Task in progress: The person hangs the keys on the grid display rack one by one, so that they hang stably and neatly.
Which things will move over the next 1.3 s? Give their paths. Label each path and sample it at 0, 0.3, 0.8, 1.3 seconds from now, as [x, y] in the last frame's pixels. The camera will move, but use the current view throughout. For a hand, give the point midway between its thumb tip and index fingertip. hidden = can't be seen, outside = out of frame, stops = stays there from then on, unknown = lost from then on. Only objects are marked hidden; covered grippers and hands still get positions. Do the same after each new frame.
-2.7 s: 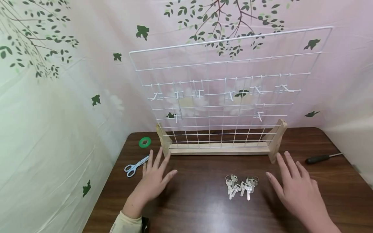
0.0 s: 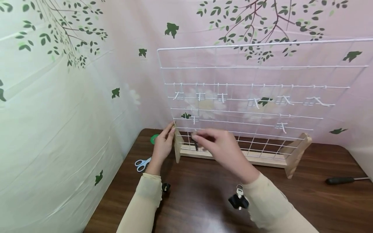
silver key with ring: [195, 142] [173, 116] [173, 111] [178, 107]
right hand: [195, 138] [174, 111] [175, 105] [184, 109]

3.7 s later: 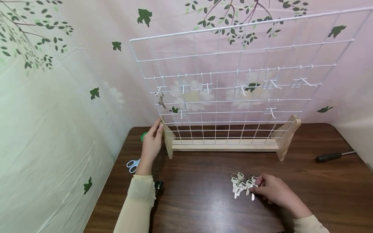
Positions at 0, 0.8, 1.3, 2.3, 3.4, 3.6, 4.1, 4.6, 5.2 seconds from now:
silver key with ring: [253, 192] [248, 190] [223, 174] [187, 137] [183, 127] [182, 124] [183, 120] stops
right hand: [257, 190] [250, 190] [222, 173] [185, 131] [182, 123] [183, 122] [234, 123] [263, 163] [260, 182]

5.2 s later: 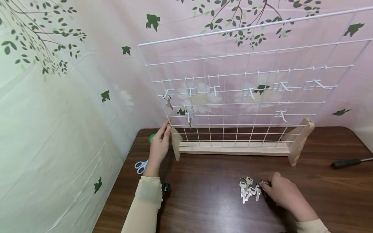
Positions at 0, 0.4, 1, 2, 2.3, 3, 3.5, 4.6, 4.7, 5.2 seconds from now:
silver key with ring: [263, 188] [263, 189] [264, 190] [221, 144] [203, 129] [190, 110] [192, 103] stops
right hand: [269, 187] [270, 188] [268, 189] [220, 142] [200, 123] [190, 103] [202, 107] [262, 187] [263, 192] [263, 197]

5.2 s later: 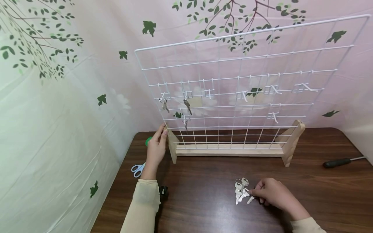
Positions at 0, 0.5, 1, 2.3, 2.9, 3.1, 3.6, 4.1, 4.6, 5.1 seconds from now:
silver key with ring: [252, 197] [256, 201] [252, 196] [211, 120] [207, 111] [207, 109] [210, 104] stops
right hand: [258, 197] [259, 197] [256, 192] [214, 115] [209, 104] [211, 103] [222, 108] [249, 146] [249, 184] [248, 186]

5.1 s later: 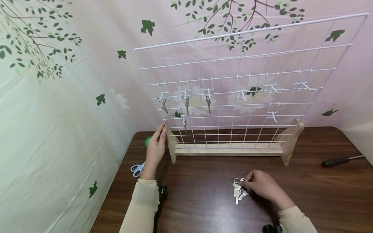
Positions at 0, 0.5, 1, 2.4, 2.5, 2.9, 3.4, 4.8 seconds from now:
silver key with ring: [242, 184] [241, 184] [240, 183] [239, 137] [239, 135] [239, 121] [240, 110] [240, 101]
right hand: [247, 185] [247, 187] [246, 184] [241, 134] [242, 131] [245, 117] [245, 108] [248, 135]

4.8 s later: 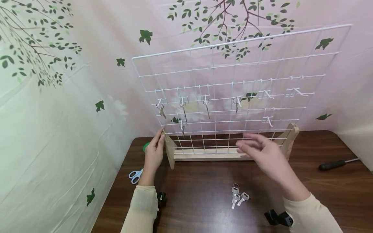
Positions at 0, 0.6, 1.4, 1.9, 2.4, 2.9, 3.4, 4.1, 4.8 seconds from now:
right hand: [244, 139] [247, 191] [252, 204] [248, 203] [246, 204] [243, 199] stops

